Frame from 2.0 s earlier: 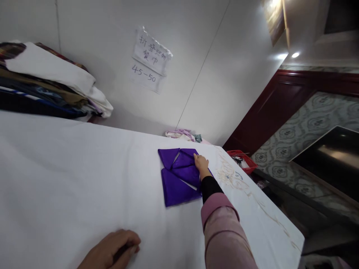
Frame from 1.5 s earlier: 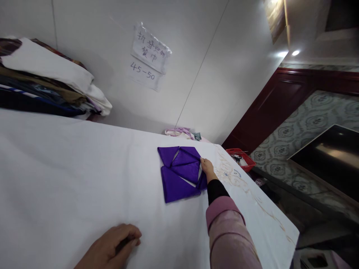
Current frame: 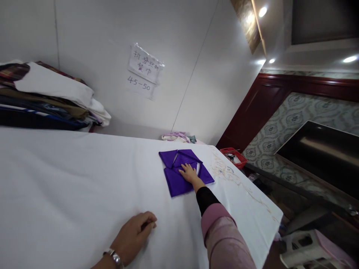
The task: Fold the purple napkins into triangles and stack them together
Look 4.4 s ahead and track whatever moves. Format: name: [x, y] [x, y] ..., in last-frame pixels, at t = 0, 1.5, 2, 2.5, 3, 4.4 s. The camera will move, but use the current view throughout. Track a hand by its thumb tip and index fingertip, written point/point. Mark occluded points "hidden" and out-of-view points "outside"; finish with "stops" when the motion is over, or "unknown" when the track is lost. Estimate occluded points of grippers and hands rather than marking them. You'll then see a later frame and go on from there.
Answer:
right hand: [180, 170]/[182, 164] outside outside outside outside outside/[69, 212]

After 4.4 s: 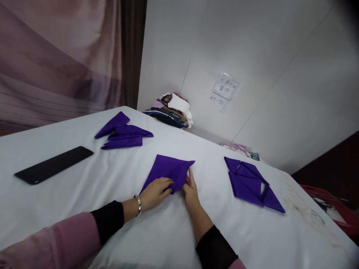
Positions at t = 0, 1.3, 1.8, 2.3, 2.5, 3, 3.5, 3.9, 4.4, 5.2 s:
purple cloth napkin: [167, 173] [184, 180] [167, 212] [159, 226] [160, 210] [161, 191] [151, 206] [163, 208] [164, 220] [176, 199]
right hand: [182, 181]/[190, 166] [179, 180]/[179, 174] [196, 175]/[191, 177] [179, 188]/[192, 170] [188, 189]/[193, 174] [205, 194]/[203, 187] [198, 203]/[204, 184] [204, 198]/[201, 193] [227, 190]/[228, 185] [265, 163]/[260, 163]

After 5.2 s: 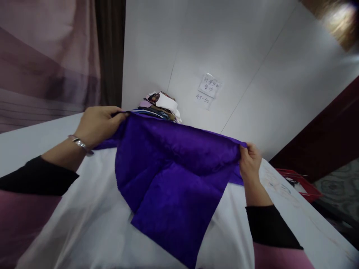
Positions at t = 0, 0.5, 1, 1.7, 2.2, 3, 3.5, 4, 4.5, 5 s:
purple cloth napkin: [175, 176] [179, 136] [180, 129] [178, 141] [175, 149] [171, 157] [166, 162] [163, 171] [165, 165] [162, 164]
left hand: [126, 113]/[126, 115] [138, 78]/[135, 85] [134, 66]/[133, 75] [144, 80]/[143, 85] [149, 109]/[149, 111] [137, 174]/[139, 178] [113, 181]/[118, 179] unknown
right hand: [242, 145]/[239, 146] [243, 112]/[242, 116] [250, 108]/[251, 114] [233, 110]/[235, 115] [213, 126]/[214, 126] [205, 182]/[204, 177] [209, 195]/[208, 198] [223, 192]/[218, 189] [207, 156]/[204, 157] [203, 163]/[204, 158]

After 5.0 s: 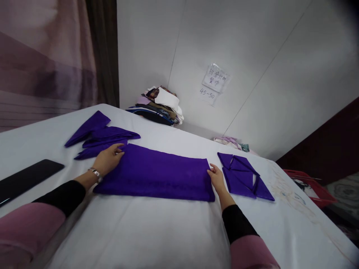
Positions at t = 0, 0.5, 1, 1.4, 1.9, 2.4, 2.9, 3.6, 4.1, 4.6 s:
purple cloth napkin: [160, 174] [162, 176] [162, 179] [161, 178] [160, 176] [164, 186] stops
left hand: [124, 153]/[124, 147] [123, 154]/[125, 148] [121, 157]/[123, 152] [130, 150]/[129, 149] [130, 145]/[130, 146] [131, 179]/[136, 172] [120, 191]/[139, 183] [153, 217]/[159, 194] [153, 208]/[159, 188] [145, 177]/[146, 168]
right hand: [207, 171]/[208, 165] [207, 171]/[207, 166] [204, 175]/[204, 168] [189, 181]/[189, 173] [186, 186]/[187, 177] [182, 200]/[180, 185] [205, 204]/[194, 191] [157, 228]/[164, 197] [198, 209]/[203, 191] [193, 176]/[198, 168]

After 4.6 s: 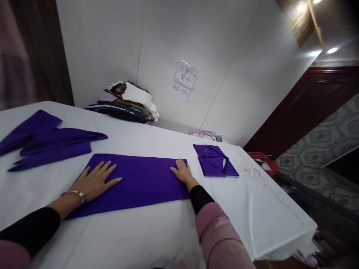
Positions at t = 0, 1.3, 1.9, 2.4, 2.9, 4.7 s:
left hand: [116, 179]/[117, 170] [133, 173]/[129, 163] [76, 204]/[76, 187] [125, 200]/[127, 183] [124, 168]/[123, 157] unknown
right hand: [170, 169]/[175, 162] [162, 175]/[168, 166] [183, 195]/[186, 182] [148, 202]/[152, 183] [151, 177]/[156, 165] unknown

